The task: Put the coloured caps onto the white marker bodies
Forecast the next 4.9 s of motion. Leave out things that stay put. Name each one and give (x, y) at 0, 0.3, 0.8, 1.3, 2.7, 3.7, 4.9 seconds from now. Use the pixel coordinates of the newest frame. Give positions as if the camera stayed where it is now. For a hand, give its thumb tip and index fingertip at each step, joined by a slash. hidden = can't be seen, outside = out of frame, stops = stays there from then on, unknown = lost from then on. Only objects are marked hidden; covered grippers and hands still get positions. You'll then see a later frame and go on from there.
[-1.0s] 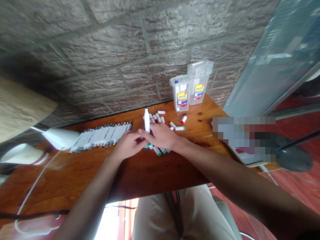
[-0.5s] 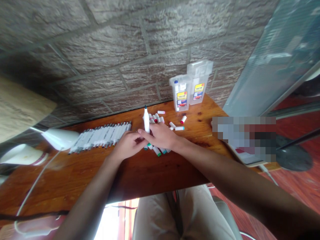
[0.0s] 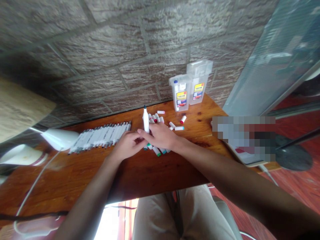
white marker with a green end: (146, 124) (146, 124) (146, 124) (146, 124) (147, 123) (147, 123) (150, 114)
left hand: (146, 139)/(143, 144) (147, 139)/(144, 144) (147, 139)/(144, 144) (146, 140)/(144, 144) (147, 139)/(143, 144) (147, 139)/(143, 144) (143, 133)/(139, 141)
right hand: (135, 130)/(147, 134) (137, 130)/(147, 134) (138, 130)/(147, 133) (138, 131)/(147, 135) (136, 131)/(148, 136) (138, 130)/(146, 135) (139, 120)/(146, 131)

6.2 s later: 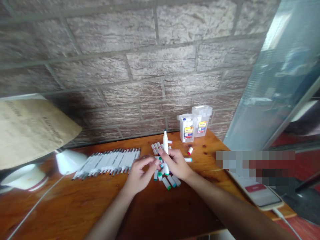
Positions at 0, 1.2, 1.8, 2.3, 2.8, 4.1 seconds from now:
white marker with a green end: (166, 153) (146, 162) (143, 159) (138, 156) (142, 153) (139, 155)
left hand: (159, 161)/(159, 169) (145, 147)/(149, 157) (140, 145)/(147, 155) (133, 143)/(139, 149) (137, 146)/(143, 148) (140, 143)/(146, 147)
right hand: (160, 152)/(162, 166) (164, 147)/(169, 157) (168, 150)/(166, 151) (159, 156)/(159, 160) (151, 167)/(150, 167) (160, 182)/(157, 175)

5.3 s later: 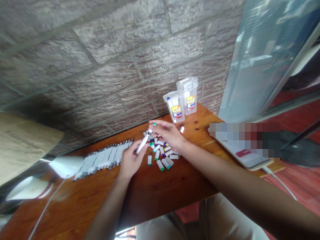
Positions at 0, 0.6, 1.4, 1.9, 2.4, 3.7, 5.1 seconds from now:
white marker with a green end: (142, 143) (143, 145) (146, 144) (151, 135) (156, 137) (160, 143) (148, 139)
white cap with a green top: (153, 126) (153, 128) (151, 136) (158, 119) (162, 123) (158, 126) (159, 131)
left hand: (147, 146)/(146, 143) (148, 147)/(147, 145) (149, 149)/(148, 149) (148, 147)/(149, 150) (153, 150)/(151, 152) (151, 148)/(152, 152) (144, 145)/(143, 146)
right hand: (148, 126)/(149, 122) (147, 129)/(147, 126) (142, 146)/(143, 144) (149, 126)/(153, 131) (166, 112)/(150, 124) (150, 126)/(156, 140) (139, 142)/(143, 143)

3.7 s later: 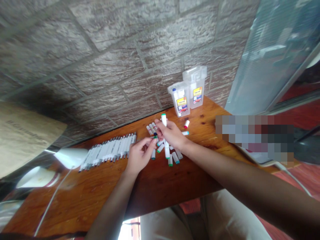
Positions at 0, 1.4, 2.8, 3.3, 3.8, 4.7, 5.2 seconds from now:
white marker with a green end: (166, 137) (153, 132) (152, 128) (157, 127) stops
white cap with a green top: (164, 119) (165, 124) (161, 117) (167, 115) (171, 115) (169, 114) (165, 112)
left hand: (156, 142)/(157, 146) (149, 138)/(148, 139) (149, 138)/(149, 135) (151, 139)/(152, 134) (152, 140)/(151, 136) (151, 139)/(151, 137) (152, 140)/(153, 139)
right hand: (156, 119)/(161, 133) (144, 135)/(148, 136) (150, 127)/(151, 122) (149, 133)/(149, 131) (150, 132)/(150, 133) (149, 134)/(150, 132) (147, 130)/(154, 136)

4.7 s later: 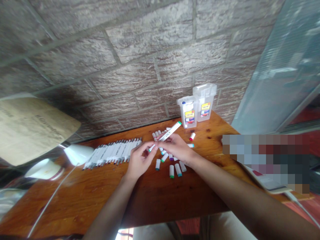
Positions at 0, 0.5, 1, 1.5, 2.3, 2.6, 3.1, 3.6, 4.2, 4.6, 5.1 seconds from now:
white marker with a green end: (166, 136) (164, 135) (160, 146) (159, 152) (158, 154) (159, 155) (161, 156) (161, 156) (160, 158) stops
white cap with a green top: (177, 125) (172, 123) (170, 161) (172, 166) (171, 169) (171, 171) (173, 172) (172, 172) (170, 176) stops
left hand: (156, 148)/(157, 145) (157, 149)/(158, 147) (150, 144)/(152, 140) (148, 140)/(147, 132) (147, 141)/(147, 135) (148, 141)/(148, 135) (150, 143)/(151, 136) stops
right hand: (155, 142)/(156, 140) (155, 138)/(159, 145) (156, 135)/(157, 154) (153, 139)/(161, 161) (152, 141)/(161, 163) (152, 142)/(161, 164) (152, 141)/(157, 159) (152, 140)/(158, 159) (150, 143)/(157, 162) stops

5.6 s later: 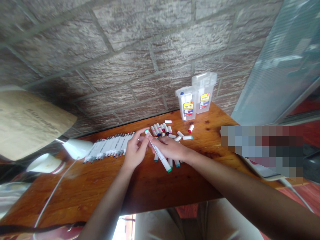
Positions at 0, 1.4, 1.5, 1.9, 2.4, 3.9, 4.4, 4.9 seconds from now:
white marker with a green end: (158, 151) (159, 148) (161, 146) (161, 148) (160, 149) (147, 139) (152, 137) (152, 137)
left hand: (150, 136)/(150, 129) (147, 123)/(150, 132) (147, 113)/(153, 123) (147, 117)/(156, 130) (154, 120)/(160, 133) (135, 117)/(148, 130) (153, 123)/(162, 136) (154, 123)/(162, 135)
right hand: (147, 136)/(154, 153) (149, 134)/(156, 150) (150, 132)/(158, 149) (150, 132)/(156, 149) (150, 132)/(157, 150) (146, 152)/(155, 154) (152, 150)/(155, 152) (152, 149)/(155, 152)

